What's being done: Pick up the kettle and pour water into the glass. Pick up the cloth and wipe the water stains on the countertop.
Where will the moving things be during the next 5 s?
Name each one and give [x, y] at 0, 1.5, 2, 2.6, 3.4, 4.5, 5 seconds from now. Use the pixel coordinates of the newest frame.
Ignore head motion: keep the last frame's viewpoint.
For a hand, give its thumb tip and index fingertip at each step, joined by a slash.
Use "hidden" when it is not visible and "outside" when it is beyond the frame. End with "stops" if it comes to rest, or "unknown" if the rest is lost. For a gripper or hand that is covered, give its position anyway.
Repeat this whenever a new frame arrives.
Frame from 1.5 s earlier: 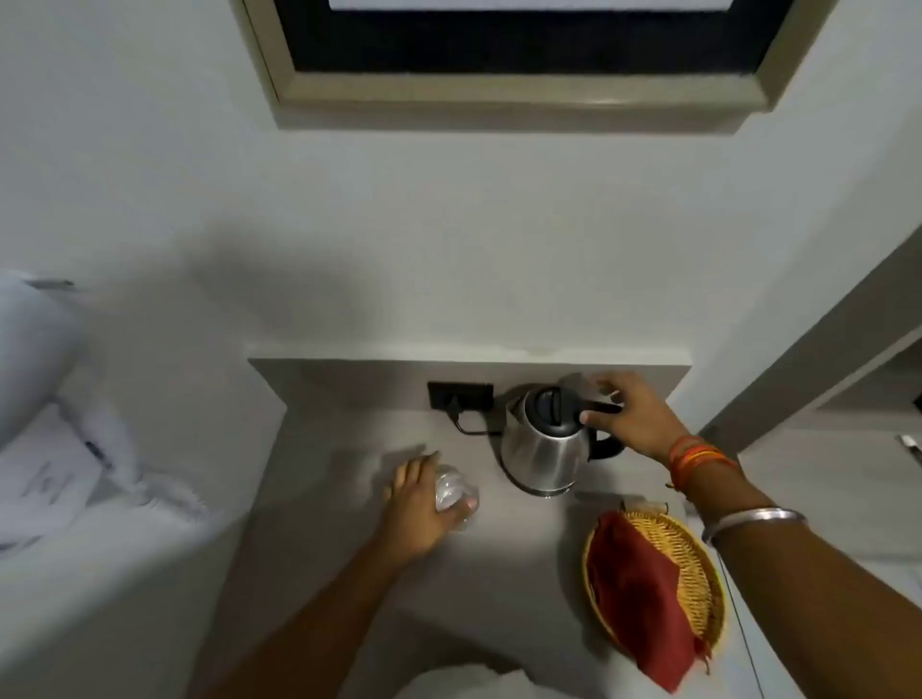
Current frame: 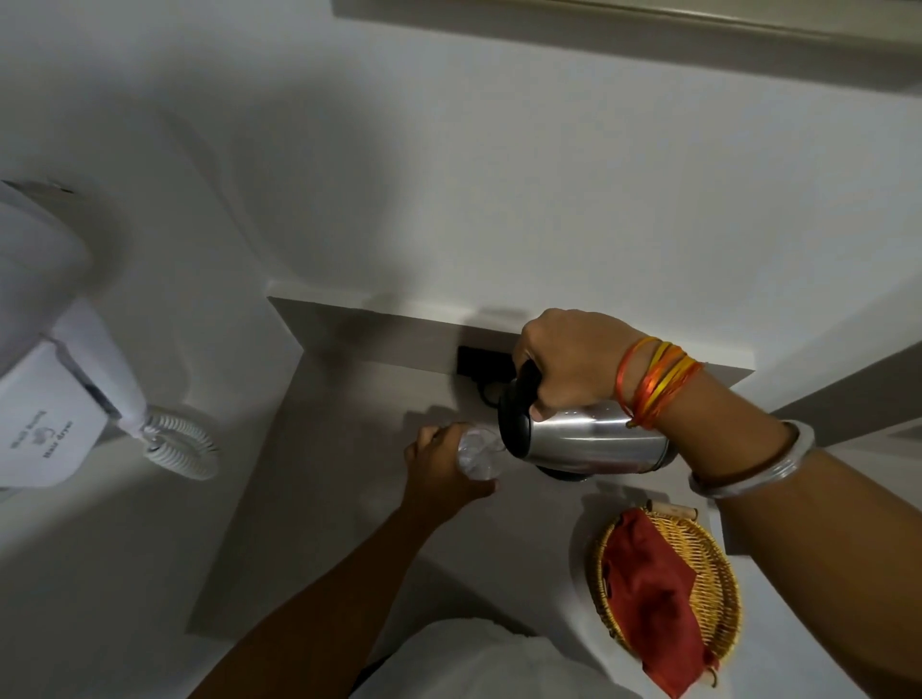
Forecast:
steel electric kettle: [588, 432] [604, 429] [587, 413] [587, 422] stops
clear drinking glass: [480, 454] [486, 454] [483, 449] [481, 456] [467, 463] [403, 425] [431, 430]
red cloth: [653, 598] [653, 598] [653, 598] [653, 598] [635, 548] [434, 521] [428, 526]
left hand: [501, 483]/[474, 429] [508, 485]/[483, 432] [508, 478]/[478, 427] [508, 489]/[480, 437] [493, 493]/[466, 439] [433, 457]/[409, 401] [459, 463]/[441, 402]
right hand: [531, 408]/[526, 386] [549, 401]/[541, 375] [630, 400]/[620, 377] [651, 431]/[646, 407] [616, 574]/[667, 552] [451, 566]/[434, 543] [422, 554]/[403, 530]

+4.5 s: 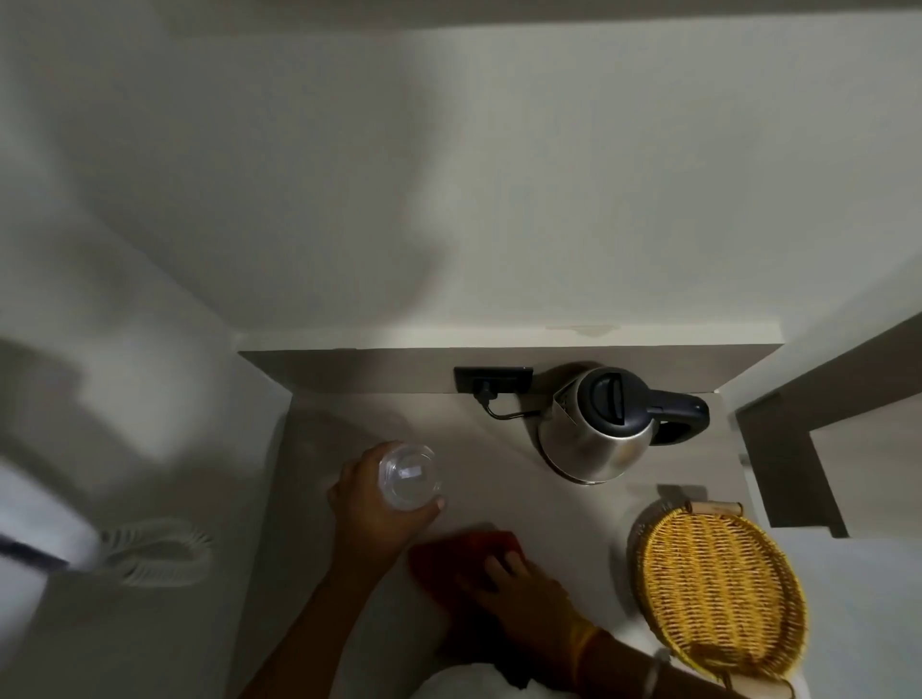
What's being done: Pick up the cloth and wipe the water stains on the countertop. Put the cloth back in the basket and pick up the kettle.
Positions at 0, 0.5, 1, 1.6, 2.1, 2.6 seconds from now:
clear drinking glass: [408, 477] [440, 478] [451, 484] [469, 508] [471, 499] [475, 493]
red cloth: [461, 566] [455, 575] [475, 535] [683, 576] [707, 603] [707, 603]
left hand: [447, 507]/[409, 449] [477, 509]/[445, 445] [486, 510]/[451, 453] [504, 539]/[470, 486] [505, 531]/[469, 477] [509, 530]/[471, 471]
right hand: [487, 611]/[465, 583] [454, 602]/[430, 577] [473, 566]/[456, 504] [715, 590]/[694, 569] [647, 401]/[666, 384] [601, 388]/[620, 366]

